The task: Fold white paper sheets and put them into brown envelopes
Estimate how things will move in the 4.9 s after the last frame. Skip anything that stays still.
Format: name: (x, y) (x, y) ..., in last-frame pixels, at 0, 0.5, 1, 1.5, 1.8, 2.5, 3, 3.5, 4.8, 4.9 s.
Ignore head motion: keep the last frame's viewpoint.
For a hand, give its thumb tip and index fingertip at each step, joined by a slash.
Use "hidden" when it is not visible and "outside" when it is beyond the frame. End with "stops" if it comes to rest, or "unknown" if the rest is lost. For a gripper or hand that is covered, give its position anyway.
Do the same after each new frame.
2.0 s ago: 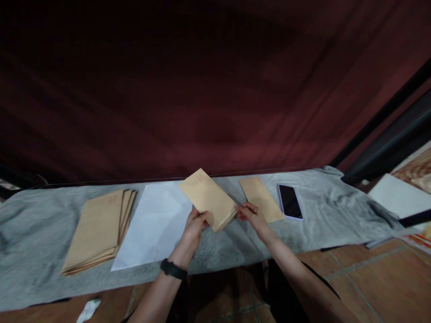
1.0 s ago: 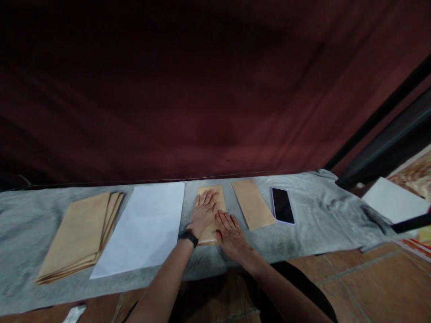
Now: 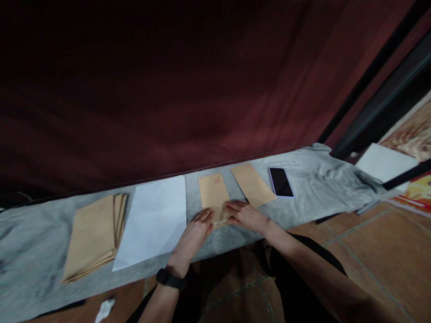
left hand: (210, 225)/(216, 214) (212, 226)/(218, 217) (217, 229)/(220, 221) (208, 219)/(212, 213) (206, 220)/(206, 209) (228, 194)/(228, 184) (223, 202)/(223, 192) (211, 224)/(207, 211) (220, 215)/(218, 212) (219, 216)/(217, 213)
right hand: (228, 221)/(223, 211) (229, 220)/(222, 212) (228, 226)/(221, 215) (218, 238)/(213, 223) (226, 234)/(223, 215) (228, 232)/(226, 214) (229, 231)/(226, 214) (220, 240)/(216, 220) (225, 217)/(220, 233) (227, 213)/(222, 230)

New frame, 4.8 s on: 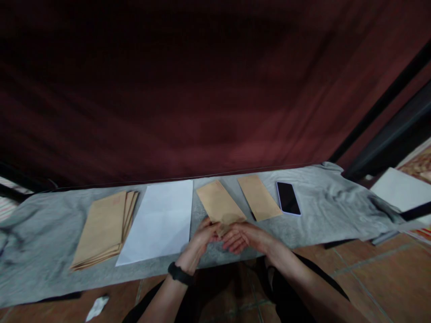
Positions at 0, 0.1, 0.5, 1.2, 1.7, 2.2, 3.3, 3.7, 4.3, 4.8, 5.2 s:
brown envelope: (220, 205) (220, 207) (221, 209) (222, 210) (221, 208) hidden (261, 196) stops
white paper sheet: (160, 219) (160, 219) (160, 219) (160, 219) (160, 219) (160, 219) (160, 218) (153, 222) (163, 217) (204, 217) (217, 217)
left hand: (225, 223)/(223, 220) (224, 225)/(222, 221) (213, 218)/(214, 218) (223, 197)/(222, 187) unknown
right hand: (230, 227)/(223, 243) (232, 222)/(225, 239) (222, 246)/(219, 226) (221, 254)/(217, 231) (238, 223)/(236, 215) unknown

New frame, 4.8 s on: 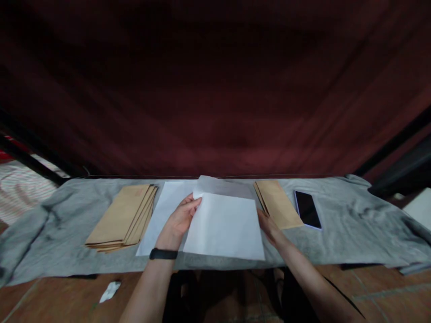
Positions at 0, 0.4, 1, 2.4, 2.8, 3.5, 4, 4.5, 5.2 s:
white paper sheet: (224, 218) (234, 220) (233, 216) (234, 217) (233, 217) (238, 209) stops
left hand: (203, 202)/(204, 197) (215, 218)/(217, 213) (239, 222)/(238, 208) (226, 257)/(236, 237) (225, 236)/(223, 241) (220, 213)/(218, 218) (215, 208)/(213, 214) (215, 209)/(213, 209) (239, 214)/(235, 202)
right hand: (255, 208)/(246, 211) (259, 208)/(254, 204) (237, 231)/(231, 218) (253, 259)/(242, 234) (261, 235)/(254, 234) (262, 211)/(260, 207) (258, 212)/(258, 202) (245, 218)/(243, 206) (240, 219)/(237, 206)

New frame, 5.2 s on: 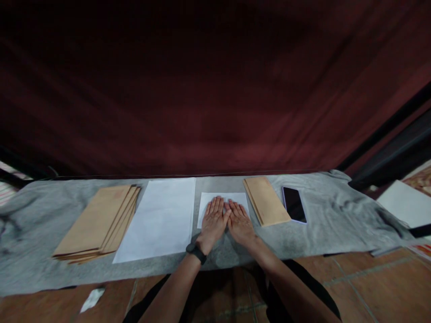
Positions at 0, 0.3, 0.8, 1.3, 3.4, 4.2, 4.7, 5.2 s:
white paper sheet: (224, 210) (224, 210) (224, 210) (223, 209) (233, 194) (223, 214) stops
left hand: (228, 213)/(224, 200) (217, 211)/(213, 198) (217, 213)/(216, 199) (216, 214)/(214, 201) (213, 200)/(213, 196) unknown
right hand: (229, 218)/(226, 205) (233, 214)/(235, 202) (228, 211)/(228, 199) (225, 209)/(228, 198) (243, 200)/(234, 198) (242, 221)/(244, 226) (233, 216)/(230, 205) (227, 217)/(224, 204)

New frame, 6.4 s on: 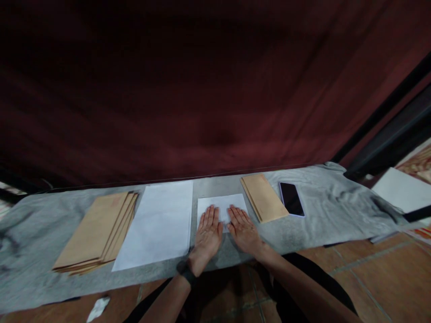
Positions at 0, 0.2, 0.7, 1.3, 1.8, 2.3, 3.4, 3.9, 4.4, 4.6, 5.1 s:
left hand: (219, 224)/(217, 210) (215, 224)/(212, 210) (217, 218)/(214, 205) (215, 217)/(212, 203) (212, 223)/(208, 209) (222, 236)/(218, 218) (220, 226)/(218, 212) (223, 216)/(223, 203) (217, 213)/(214, 201) stops
right hand: (229, 225)/(228, 210) (232, 224)/(234, 208) (234, 216)/(234, 204) (232, 213)/(233, 201) (236, 218)/(235, 205) (234, 228)/(232, 213) (235, 224)/(232, 211) (229, 217)/(225, 207) (234, 213)/(236, 201) (238, 213)/(242, 200) (243, 212)/(247, 207)

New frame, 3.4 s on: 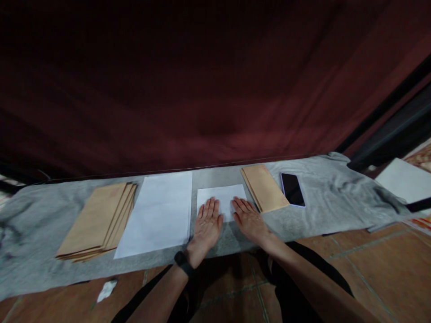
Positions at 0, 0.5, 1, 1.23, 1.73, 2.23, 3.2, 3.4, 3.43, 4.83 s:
left hand: (220, 216)/(218, 203) (223, 207)/(223, 194) (217, 204)/(214, 192) (217, 204)/(213, 192) (217, 205)/(212, 192) (215, 201)/(209, 190) (221, 226)/(227, 214) (211, 216)/(218, 210) (209, 213)/(217, 209) (206, 205)/(207, 206)
right hand: (235, 215)/(232, 202) (229, 208)/(225, 197) (234, 203)/(236, 192) (239, 203)/(243, 191) (243, 202)/(247, 197) (243, 195)/(242, 198) (238, 232)/(227, 229) (239, 216)/(238, 221) (240, 214)/(240, 221) (240, 203)/(240, 197)

